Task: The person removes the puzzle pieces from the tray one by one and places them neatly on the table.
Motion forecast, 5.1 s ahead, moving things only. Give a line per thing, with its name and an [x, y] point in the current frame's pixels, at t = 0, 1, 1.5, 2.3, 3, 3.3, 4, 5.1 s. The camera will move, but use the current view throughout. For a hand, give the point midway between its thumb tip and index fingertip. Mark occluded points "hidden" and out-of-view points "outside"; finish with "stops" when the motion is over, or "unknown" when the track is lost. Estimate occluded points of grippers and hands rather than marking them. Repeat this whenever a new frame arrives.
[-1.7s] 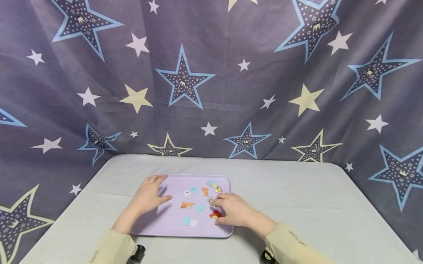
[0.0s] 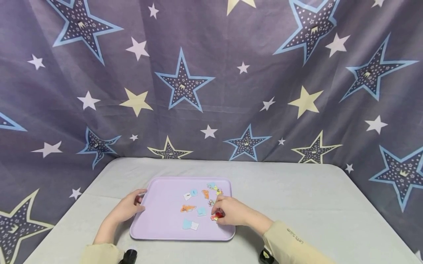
red cartoon puzzle piece: [217, 216] [241, 191] [248, 188] stops
right hand: [211, 217] [234, 190] [241, 186] [243, 186] [242, 187] [237, 188] [216, 201] [215, 202]

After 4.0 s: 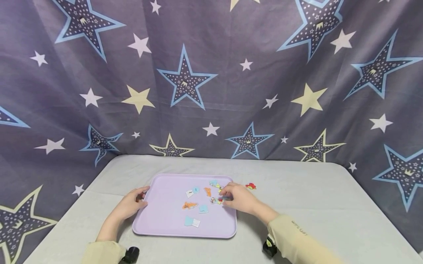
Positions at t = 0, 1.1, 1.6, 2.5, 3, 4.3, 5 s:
long multicolored cartoon puzzle piece: [218, 201] [216, 203] [216, 202] [226, 192] [244, 187] [264, 187] [264, 187]
right hand: [218, 199] [217, 200] [216, 200] [227, 191] [244, 186] [263, 186] [263, 186]

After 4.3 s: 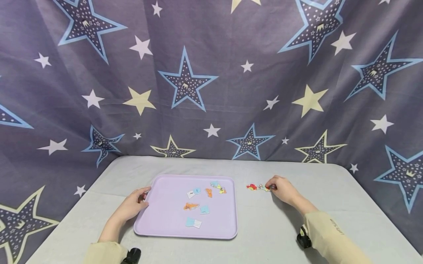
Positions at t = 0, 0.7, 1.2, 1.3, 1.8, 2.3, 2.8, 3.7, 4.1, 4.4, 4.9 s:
blue and white puzzle piece: [194, 223] [194, 223] [194, 223] [194, 223] [194, 223] [194, 223] [194, 223] [192, 223] [193, 223] [195, 224] [206, 219]
right hand: [264, 187] [264, 187] [253, 186] [249, 186] [226, 195] [209, 207] [198, 217] [192, 223] [194, 222] [196, 222] [205, 217]

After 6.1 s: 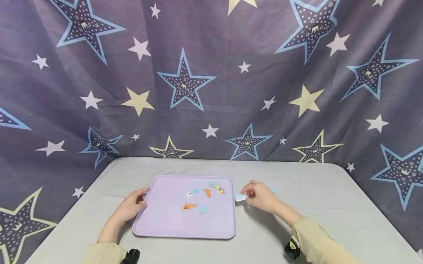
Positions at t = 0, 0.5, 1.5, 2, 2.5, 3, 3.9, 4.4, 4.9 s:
blue and white puzzle piece: [241, 197] [254, 193] [275, 187] [281, 188] [284, 189] stops
right hand: [240, 197] [253, 192] [273, 188] [279, 187] [282, 189] [282, 188] [246, 187] [227, 191] [209, 202]

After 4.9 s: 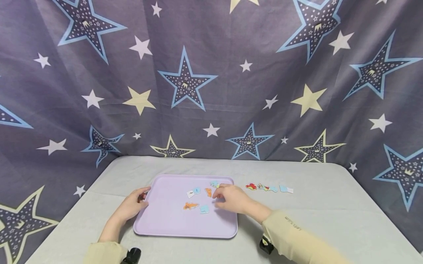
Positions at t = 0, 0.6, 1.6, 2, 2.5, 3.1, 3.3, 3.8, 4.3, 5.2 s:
small blue square puzzle piece: [204, 209] [204, 209] [205, 209] [210, 208] [217, 205] [232, 199] [238, 196] [257, 193] [272, 190] [290, 189]
right hand: [210, 201] [202, 210] [200, 209] [206, 208] [214, 205] [228, 198] [235, 195] [253, 192] [267, 190] [286, 188]

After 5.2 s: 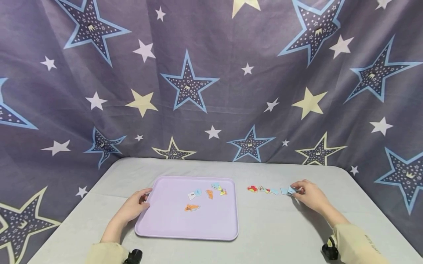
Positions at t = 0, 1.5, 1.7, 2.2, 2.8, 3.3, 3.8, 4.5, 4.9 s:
small blue square puzzle piece: [291, 191] [298, 193] stops
right hand: [287, 190] [295, 192] [292, 189] [269, 185] [240, 190] [224, 192] [219, 191] stops

